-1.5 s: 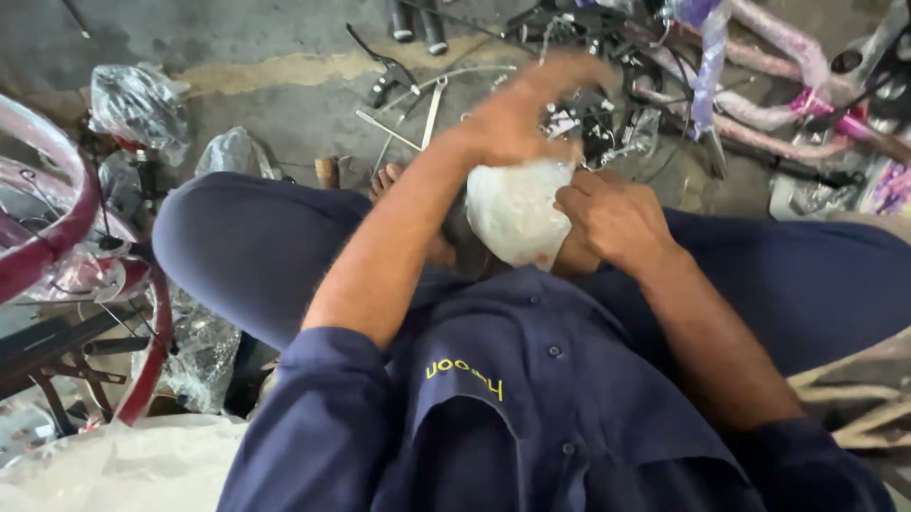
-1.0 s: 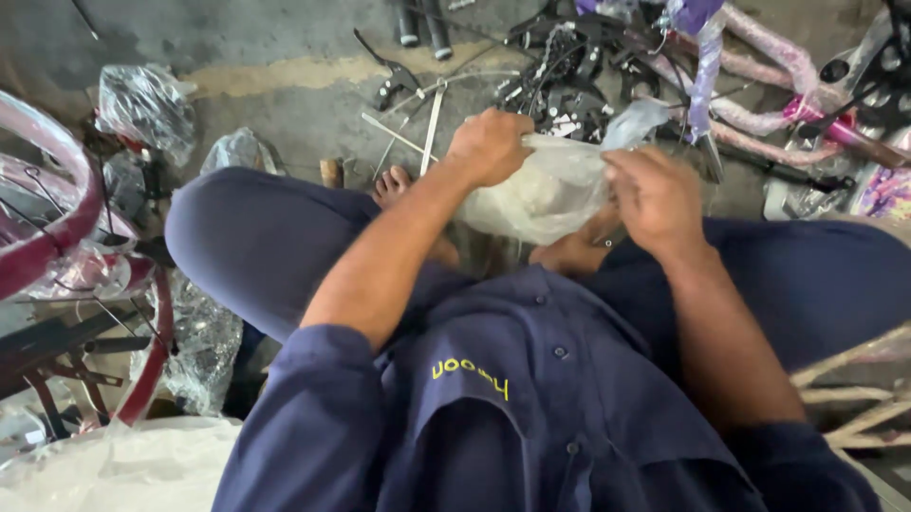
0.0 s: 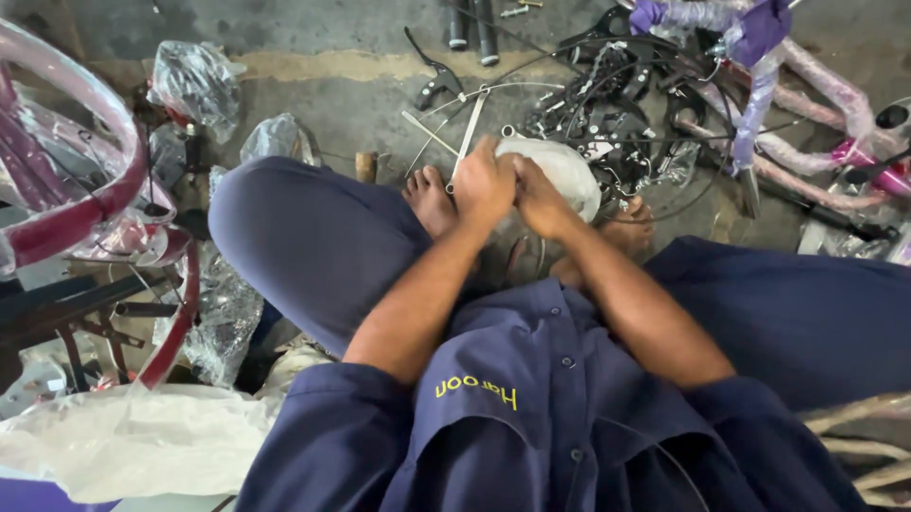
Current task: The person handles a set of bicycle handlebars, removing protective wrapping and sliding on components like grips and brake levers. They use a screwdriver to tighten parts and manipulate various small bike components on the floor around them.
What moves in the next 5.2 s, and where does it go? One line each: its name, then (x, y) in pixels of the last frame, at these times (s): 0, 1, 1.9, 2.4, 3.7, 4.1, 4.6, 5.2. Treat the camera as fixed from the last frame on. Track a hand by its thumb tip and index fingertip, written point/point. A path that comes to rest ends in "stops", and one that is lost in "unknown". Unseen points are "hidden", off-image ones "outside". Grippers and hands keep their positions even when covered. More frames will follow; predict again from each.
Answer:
translucent plastic bag of small parts: (552, 182) (536, 197) (563, 247) stops
purple plastic-wrapped handlebar with stem: hidden hidden outside outside outside outside (651, 51) (700, 103)
left hand: (507, 155)/(498, 149) (498, 163)/(482, 156) (585, 307)/(597, 256) (494, 199)/(487, 184) (661, 163)/(647, 123) (602, 38)/(600, 38) (661, 176)/(653, 149) (654, 138)/(672, 47)
right hand: (509, 188)/(508, 161) (507, 251)/(502, 232) (741, 323)/(777, 270) outside outside (656, 224)/(643, 162) (826, 104)/outside outside/(719, 18)

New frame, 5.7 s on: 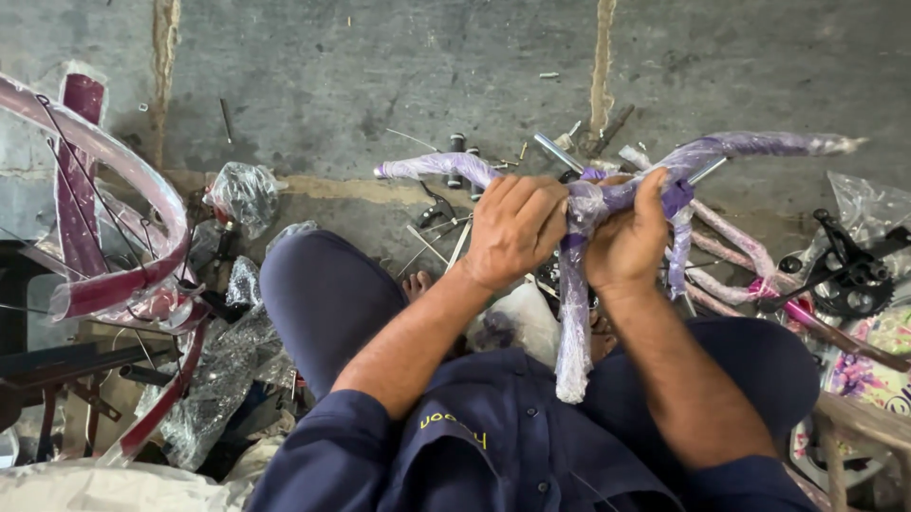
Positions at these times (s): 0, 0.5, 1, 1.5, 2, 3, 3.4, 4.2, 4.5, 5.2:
purple plastic-wrapped handlebar with stem: (584, 202) (578, 202) (575, 219) (576, 216) (582, 195) (577, 212) (562, 206) (468, 194) (452, 164) (462, 170)
left hand: (560, 208)/(562, 193) (552, 187)/(556, 158) (562, 194)/(554, 197) (561, 205)/(566, 200) (574, 208)/(576, 170) (553, 248)/(576, 175) (542, 195)/(551, 173) (499, 225)/(473, 184) (467, 202)/(453, 179) (482, 214)/(456, 196)
right hand: (668, 173)/(613, 181) (661, 173)/(614, 183) (625, 185)/(589, 205) (619, 183)/(617, 171) (585, 202)/(601, 191) (574, 247)/(584, 232) (542, 237)/(575, 207) (448, 248)/(456, 230) (508, 233)/(511, 215) (449, 270)/(453, 248)

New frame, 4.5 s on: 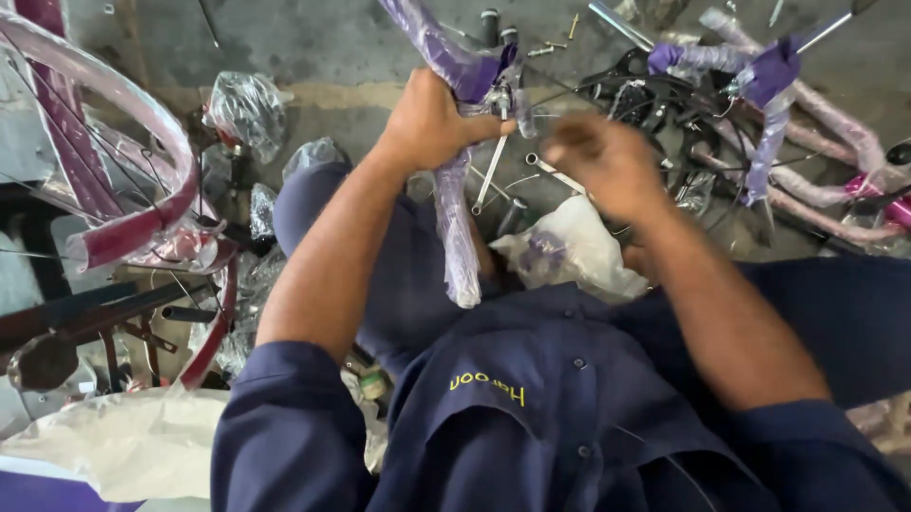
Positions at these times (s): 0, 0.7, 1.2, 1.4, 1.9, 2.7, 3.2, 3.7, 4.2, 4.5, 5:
purple plastic-wrapped handlebar with stem: (487, 82) (503, 99) (485, 94) (495, 97) (512, 99) (503, 97) (513, 96) (511, 109) (485, 130) (495, 136) (501, 138)
silver ring spanner: (491, 171) (508, 189) (515, 197) (559, 184) (550, 134) (601, 142) (548, 145) (545, 124) (538, 171) (527, 172) (531, 162)
left hand: (505, 127)/(484, 96) (520, 136)/(487, 113) (509, 103)/(489, 84) (518, 139)/(501, 92) (511, 131)/(494, 97) (501, 129)/(485, 98) (510, 135)/(490, 96) (504, 144)/(490, 117) (487, 163)/(469, 142) (498, 169)/(476, 150) (504, 167)/(480, 153)
right hand: (554, 160)/(557, 135) (480, 197)/(483, 171) (526, 218)/(523, 200) (582, 217)/(592, 196) (566, 142)/(579, 142) (632, 154)/(614, 123) (566, 161)/(576, 152) (565, 129)/(581, 130) (535, 184)/(557, 194) (523, 174)/(524, 164) (525, 166)/(550, 177)

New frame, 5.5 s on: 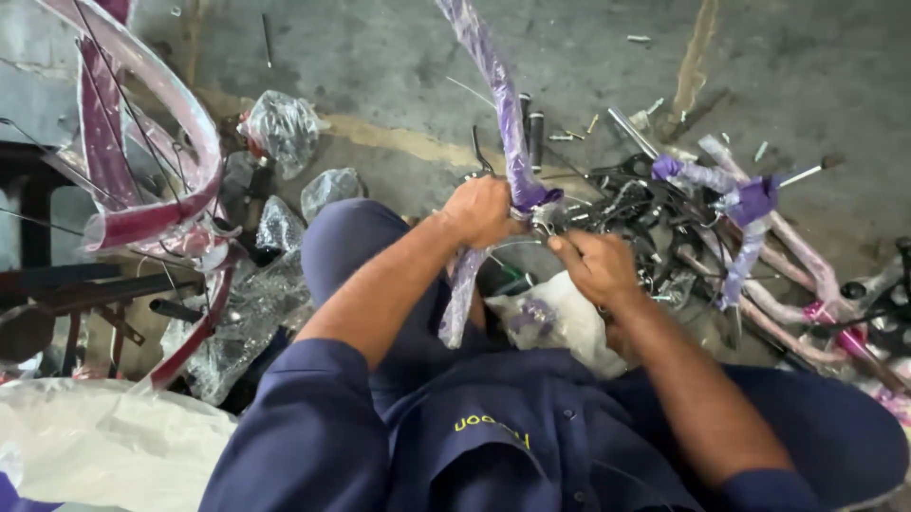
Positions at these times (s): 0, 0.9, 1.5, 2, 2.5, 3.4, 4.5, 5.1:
purple plastic-wrapped handlebar with stem: (530, 199) (529, 189) (597, 205) (769, 276) (646, 288) (622, 282) (696, 207) (794, 240)
silver ring spanner: (555, 235) (557, 223) (593, 276) (616, 292) stops
left hand: (527, 229)/(514, 208) (527, 222)/(509, 196) (609, 213)/(611, 234) (562, 228)/(560, 210) (546, 306)/(532, 281) (541, 298)/(541, 279) (644, 273)/(630, 255) (692, 276)/(764, 254)
right hand: (552, 236)/(564, 248) (552, 234)/(572, 236) (584, 270)/(603, 221) (843, 261)/(769, 232) (656, 248)/(670, 236) (630, 253)/(637, 250) (680, 209)/(719, 195) (806, 173)/(786, 174)

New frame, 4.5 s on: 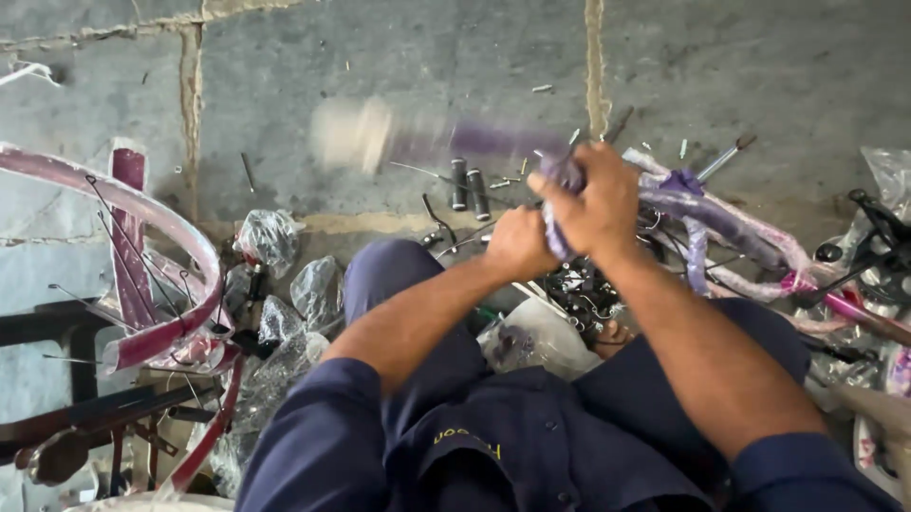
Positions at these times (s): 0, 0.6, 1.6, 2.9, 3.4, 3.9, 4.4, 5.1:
purple plastic-wrapped handlebar with stem: (572, 178) (631, 176) (607, 178) hidden hidden (734, 167) (676, 174) (617, 203)
left hand: (568, 249)/(555, 237) (557, 229)/(591, 192) (574, 212)/(582, 177) (606, 362)/(629, 347) (567, 314)/(570, 304) (550, 289)/(554, 277) (569, 334)/(577, 304) (448, 264)/(414, 248)
right hand: (532, 179)/(563, 160) (625, 122)/(619, 129) (609, 115)/(611, 111) unknown

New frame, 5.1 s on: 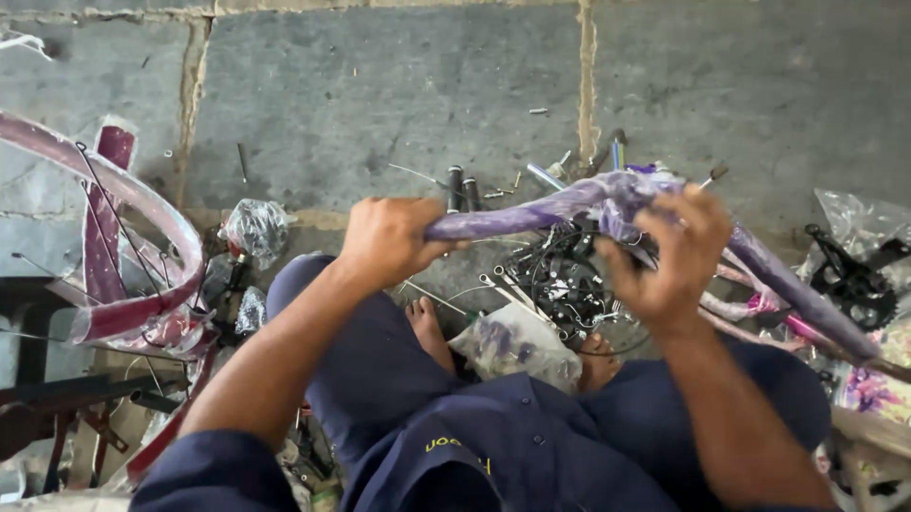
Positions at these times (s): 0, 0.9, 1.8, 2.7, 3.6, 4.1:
purple plastic-wrapped handlebar with stem: (619, 199) (681, 275) (725, 274) (695, 245) (706, 277) (658, 228)
left hand: (461, 246)/(429, 229) (500, 238)/(485, 230) (564, 286)/(562, 262) (474, 224)/(459, 206) (550, 324)/(526, 289) (553, 197)/(568, 171)
right hand: (608, 240)/(648, 222) (682, 309)/(710, 317) (710, 294)/(727, 300) (720, 232)/(726, 247) (719, 280)/(737, 280) (680, 214)/(681, 223)

